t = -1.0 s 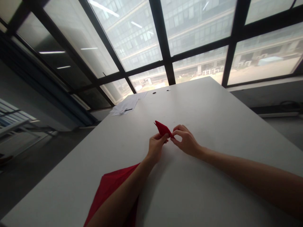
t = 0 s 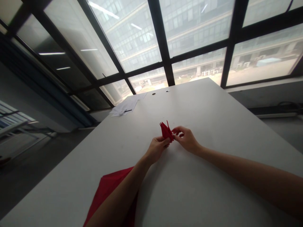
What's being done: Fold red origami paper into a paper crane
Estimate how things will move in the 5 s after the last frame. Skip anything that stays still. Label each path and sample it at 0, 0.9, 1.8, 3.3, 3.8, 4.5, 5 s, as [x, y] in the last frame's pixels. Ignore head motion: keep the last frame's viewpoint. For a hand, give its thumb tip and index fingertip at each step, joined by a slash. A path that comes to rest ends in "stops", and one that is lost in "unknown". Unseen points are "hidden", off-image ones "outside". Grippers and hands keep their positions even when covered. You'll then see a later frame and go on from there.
red origami paper crane: [166, 132] [169, 134] [172, 141] [171, 142] [171, 141] [172, 138] [171, 137]
left hand: [171, 139]/[172, 140] [173, 140]/[173, 140] [171, 137]/[173, 140] [166, 136]/[165, 132] [168, 139]/[164, 139] [168, 137]/[168, 136] [167, 136]/[165, 133]
right hand: [172, 135]/[172, 132] [172, 133]/[171, 137] [172, 132]/[176, 141] [170, 139]/[170, 141] [171, 139]/[171, 141] [171, 137]/[170, 137] [171, 136]/[170, 137]

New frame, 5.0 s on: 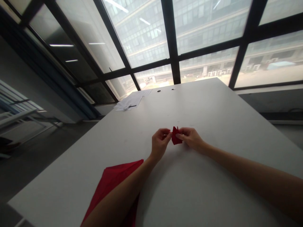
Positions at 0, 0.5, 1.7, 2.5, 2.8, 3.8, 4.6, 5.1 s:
red origami paper crane: [176, 136] [176, 136] [177, 138] [178, 137] [176, 136] [175, 130] stops
left hand: [172, 134]/[170, 131] [174, 135]/[174, 133] [174, 134]/[174, 138] [173, 133]/[174, 133] [173, 134]/[174, 135] [176, 135]/[176, 134] [168, 130]/[173, 135] [171, 133]/[172, 131]
right hand: [176, 135]/[175, 135] [176, 135]/[175, 135] [175, 136]/[176, 137] [176, 134]/[176, 135] [175, 135]/[174, 134] [178, 132]/[177, 131] stops

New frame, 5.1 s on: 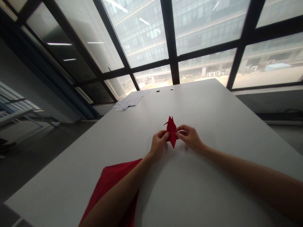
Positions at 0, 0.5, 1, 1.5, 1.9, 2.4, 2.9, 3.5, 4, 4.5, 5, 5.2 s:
left hand: [170, 132]/[170, 131] [172, 134]/[168, 125] [174, 135]/[172, 133] [173, 135]/[173, 134] [173, 135]/[171, 137] [174, 134]/[174, 135] [171, 132]/[173, 135] [171, 132]/[173, 133] [170, 132]/[171, 132] [171, 133]/[171, 134] stops
right hand: [176, 133]/[176, 132] [175, 134]/[175, 128] [175, 134]/[175, 131] [174, 135]/[174, 134] [174, 135]/[176, 136] [175, 133]/[177, 135] [175, 133]/[176, 135] [175, 132]/[176, 135] [171, 140]/[170, 140] [173, 134]/[171, 135] [175, 132]/[175, 134] [175, 132]/[175, 134]

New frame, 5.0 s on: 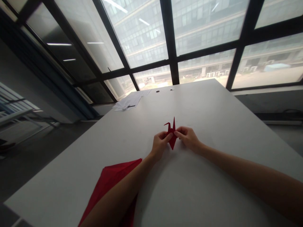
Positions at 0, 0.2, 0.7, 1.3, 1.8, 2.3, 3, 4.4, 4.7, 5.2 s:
red origami paper crane: [172, 136] [173, 136] [175, 132] [178, 129] [170, 118] stops
red square paper sheet: [114, 189] [114, 189] [114, 189] [114, 189] [114, 189] [114, 189] [114, 189] [133, 190] [176, 165] [197, 155]
left hand: [172, 133]/[173, 135] [171, 132]/[172, 136] [169, 132]/[164, 125] [163, 136]/[160, 126] [163, 134]/[162, 127] [163, 134]/[162, 128] [147, 119]/[148, 116] [103, 206]/[112, 193] [115, 207]/[124, 194] [195, 151]/[202, 144]
right hand: [175, 132]/[174, 134] [175, 132]/[175, 134] [179, 127]/[179, 127] [181, 123]/[180, 123] [171, 113]/[172, 113] [178, 116]/[178, 114] [142, 191]/[138, 169] [147, 174]/[145, 178] [188, 155]/[185, 157] [207, 143]/[203, 144]

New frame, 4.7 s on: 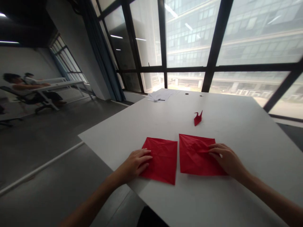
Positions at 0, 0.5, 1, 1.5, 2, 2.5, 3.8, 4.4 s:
red square paper sheet: [200, 155] [230, 151] [224, 142] [224, 141] [225, 139] stops
left hand: [148, 164]/[154, 159] [225, 148]/[233, 145] [219, 146]/[219, 137] [217, 148]/[214, 136] [211, 138]/[212, 139] [211, 137]/[208, 139] [210, 142]/[213, 133] [209, 137]/[212, 136]
right hand: [211, 152]/[208, 153] [233, 149]/[229, 149] [222, 140]/[217, 135] [220, 143]/[218, 134] [226, 139]/[222, 141] [234, 136]/[229, 137] [225, 142]/[221, 133] [229, 142]/[222, 141]

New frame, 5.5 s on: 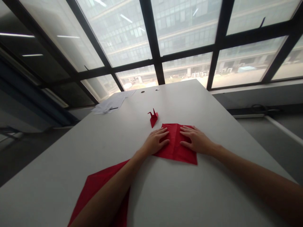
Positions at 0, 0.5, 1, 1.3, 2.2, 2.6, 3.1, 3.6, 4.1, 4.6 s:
red square paper sheet: [176, 142] [176, 139] [174, 138] [175, 136] [173, 146] [169, 144] [171, 150] [178, 150] [177, 146] [176, 145]
left hand: [169, 140]/[171, 132] [166, 137]/[168, 133] [164, 134]/[166, 133] [164, 133]/[166, 133] [163, 131]/[163, 129] [163, 134]/[167, 126] [164, 139]/[167, 135] [167, 138]/[168, 138] [169, 142]/[171, 143] [172, 144]/[172, 143]
right hand: [181, 142]/[177, 133] [183, 137]/[179, 135] [184, 134]/[180, 132] [185, 130]/[180, 130] [183, 134]/[178, 134] [183, 133]/[177, 132] [183, 134]/[177, 136] [183, 132]/[179, 132] [183, 133]/[182, 136] [182, 131]/[179, 133]

